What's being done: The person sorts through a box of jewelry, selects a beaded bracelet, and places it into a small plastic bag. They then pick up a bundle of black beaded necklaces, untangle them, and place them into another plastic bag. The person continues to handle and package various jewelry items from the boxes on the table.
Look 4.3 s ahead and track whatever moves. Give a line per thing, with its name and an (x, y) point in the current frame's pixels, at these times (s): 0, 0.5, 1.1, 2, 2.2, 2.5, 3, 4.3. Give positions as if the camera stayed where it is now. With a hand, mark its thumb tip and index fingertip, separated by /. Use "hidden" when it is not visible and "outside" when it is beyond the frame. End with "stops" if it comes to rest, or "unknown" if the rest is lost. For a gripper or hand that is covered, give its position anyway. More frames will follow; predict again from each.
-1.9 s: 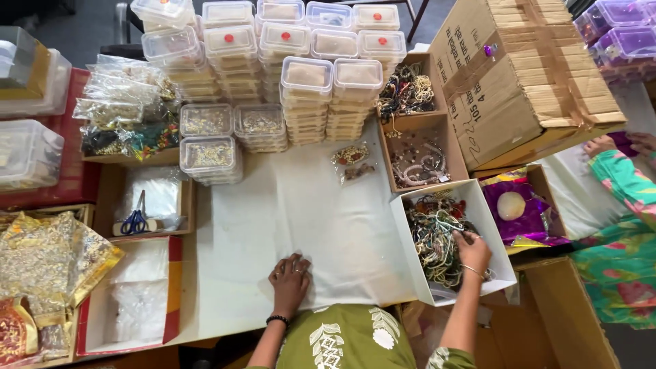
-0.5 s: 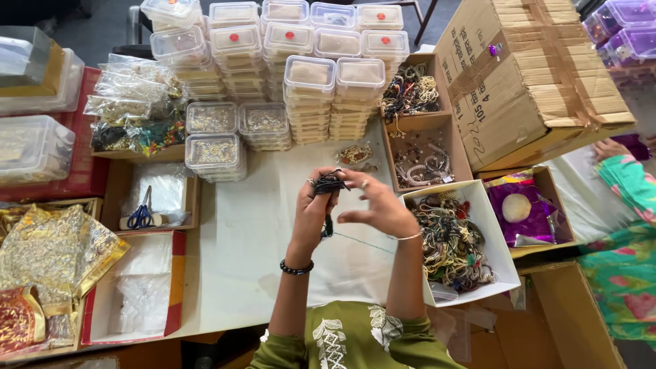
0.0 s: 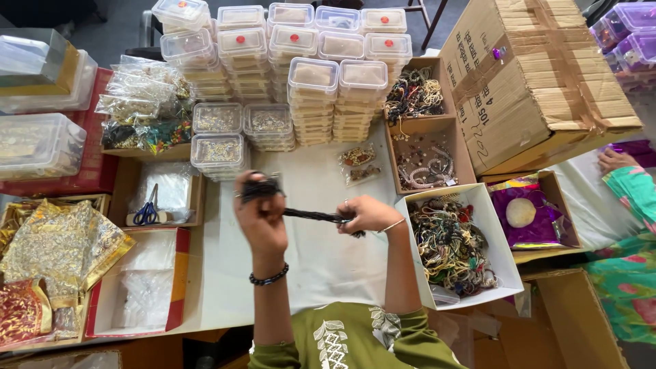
black multi-strand beaded necklace: (292, 210) (215, 218) (233, 213) (308, 190) (321, 190) (319, 200) (339, 197) (322, 226)
left hand: (256, 186)/(258, 179) (186, 208)/(179, 200) (210, 195)/(210, 180) (308, 197)/(314, 192) (321, 204)/(326, 198) (316, 201)/(323, 192) (304, 197)/(311, 193) (314, 197)/(312, 184)
right hand: (341, 231)/(340, 227) (403, 179)/(399, 183) (484, 192)/(495, 192) (319, 211)/(315, 190) (320, 214)/(319, 189) (326, 206)/(325, 200) (354, 183)/(347, 184) (323, 214)/(321, 200)

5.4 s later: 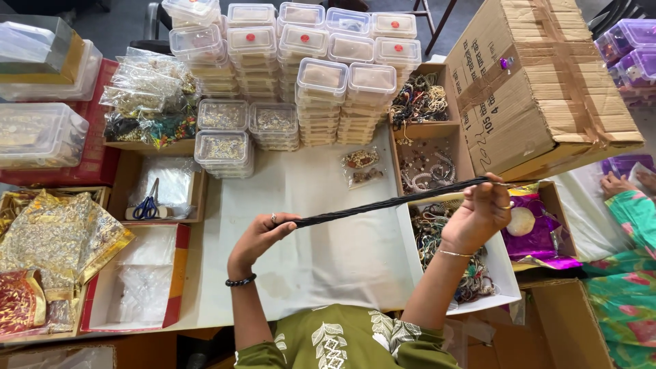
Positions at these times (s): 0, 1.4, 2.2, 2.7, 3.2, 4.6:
black multi-strand beaded necklace: (390, 203) (348, 234) (327, 223) (329, 203) (325, 215) (326, 227)
left hand: (295, 226)/(302, 222) (318, 208)/(321, 208) (300, 198)/(310, 202) (320, 210)/(324, 207) (307, 200)/(314, 201) (309, 203)/(320, 205)
right hand: (486, 182)/(490, 177) (411, 252)/(403, 229) (348, 204)/(339, 196) (325, 203)/(322, 197) (336, 194)/(331, 190) (330, 203)/(327, 196)

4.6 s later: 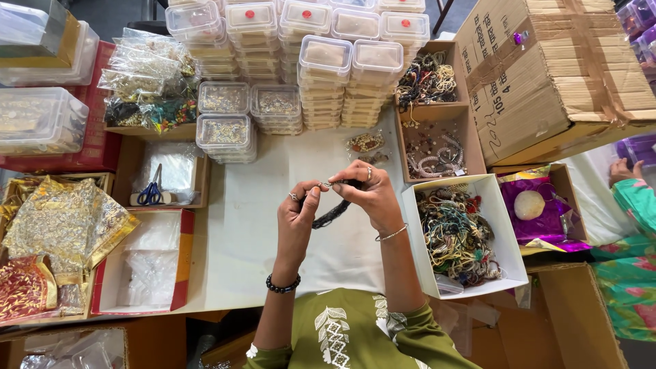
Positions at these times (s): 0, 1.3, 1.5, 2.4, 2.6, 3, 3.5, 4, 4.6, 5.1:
black multi-strand beaded necklace: (332, 212) (330, 215) (329, 209) (295, 219) (299, 223) (267, 207) (294, 228) (289, 225) (290, 233) (289, 221)
left hand: (315, 189)/(326, 190) (312, 198)/(322, 208) (321, 210)/(323, 212) (267, 215)/(285, 197) (279, 216)/(305, 231) (227, 208)/(260, 191) (277, 213)/(290, 222) (278, 215)/(297, 221) (300, 241)/(302, 236) (297, 231)/(295, 225)
right hand: (336, 188)/(333, 181) (338, 195)/(334, 189) (342, 193)/(342, 197) (310, 227)/(307, 220) (301, 203)/(295, 199) (286, 210)/(286, 203) (300, 226)/(290, 219) (299, 230)/(276, 206) (299, 229)/(279, 215) (307, 210)/(291, 198)

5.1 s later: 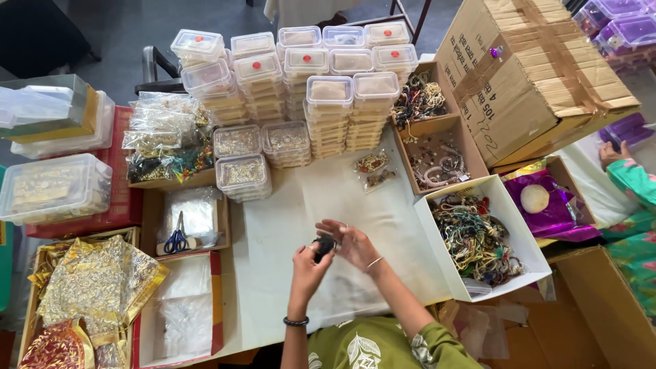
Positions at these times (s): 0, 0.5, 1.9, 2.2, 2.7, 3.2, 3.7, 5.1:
black multi-strand beaded necklace: (323, 247) (341, 248) (353, 239) (364, 240) (363, 249) (361, 240) (357, 240) (387, 249)
left hand: (332, 255)/(329, 250) (343, 256)/(339, 259) (280, 253)/(286, 253) (197, 263)/(190, 260) (193, 286)/(172, 285) (175, 312)/(160, 319) (163, 311)/(160, 316) (190, 299)/(174, 293)
right hand: (340, 234)/(322, 224) (337, 235)/(328, 232) (357, 220)/(347, 214) (368, 224)/(357, 218) (368, 231)/(346, 228) (365, 223)/(348, 218) (362, 223)/(345, 218) (385, 232)/(378, 231)

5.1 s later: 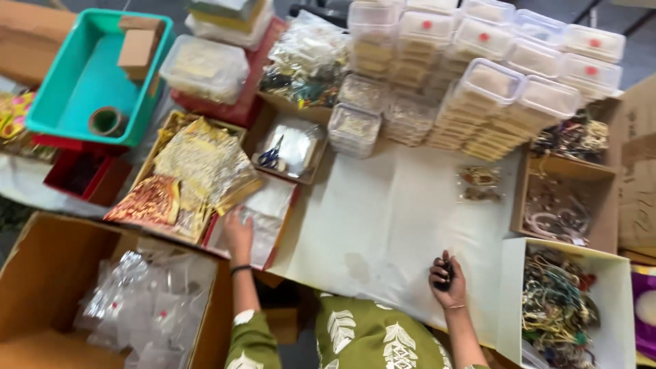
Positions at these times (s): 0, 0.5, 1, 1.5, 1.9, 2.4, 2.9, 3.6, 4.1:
black multi-strand beaded necklace: (444, 275) (443, 272) (437, 274) (437, 277) (436, 276) (416, 254) (402, 227) (449, 222) (451, 230)
small clear plastic bag: hidden hidden (256, 193) (261, 194) (334, 203) (377, 245) (380, 235) (392, 207) (387, 208)
left hand: (252, 218)/(242, 206) (269, 193)/(264, 193) (276, 191)/(266, 188) (270, 189)/(268, 191) (348, 211)/(349, 208) (377, 238)/(370, 235) (372, 239)/(369, 240) (403, 230)/(402, 214) (387, 225)/(387, 226)
right hand: (451, 258)/(444, 252) (451, 255)/(441, 250) (446, 255)/(436, 251) (448, 258)/(437, 255) (446, 258)/(436, 255) (406, 248)/(407, 241) (394, 227)/(395, 226) (468, 215)/(461, 198) (465, 217)/(460, 204)

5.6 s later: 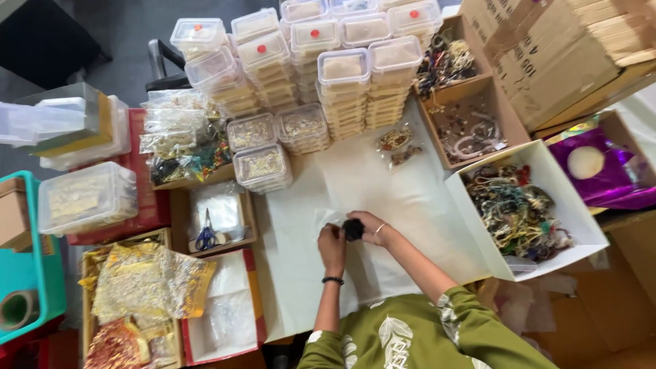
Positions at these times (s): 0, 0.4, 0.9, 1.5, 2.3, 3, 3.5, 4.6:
black multi-strand beaded necklace: (353, 229) (342, 222) (345, 233) (321, 235) (332, 245) (352, 234) (351, 248) (362, 246)
small clear plastic bag: (330, 220) (324, 218) (328, 225) (319, 235) (326, 247) (350, 237) (351, 245) (357, 236)
left hand: (342, 229)/(340, 229) (334, 225)/(333, 222) (338, 231)/(337, 227) (318, 253)/(326, 254) (316, 254)/(319, 254) (330, 247)/(333, 245) (355, 256)/(339, 235) (347, 236)/(356, 232)
right hand: (350, 216)/(349, 222) (352, 245)/(346, 224) (354, 260)/(346, 239) (329, 260)/(327, 241) (346, 242)/(337, 222) (364, 231)/(362, 224) (360, 233)/(357, 227) (367, 233)/(364, 231)

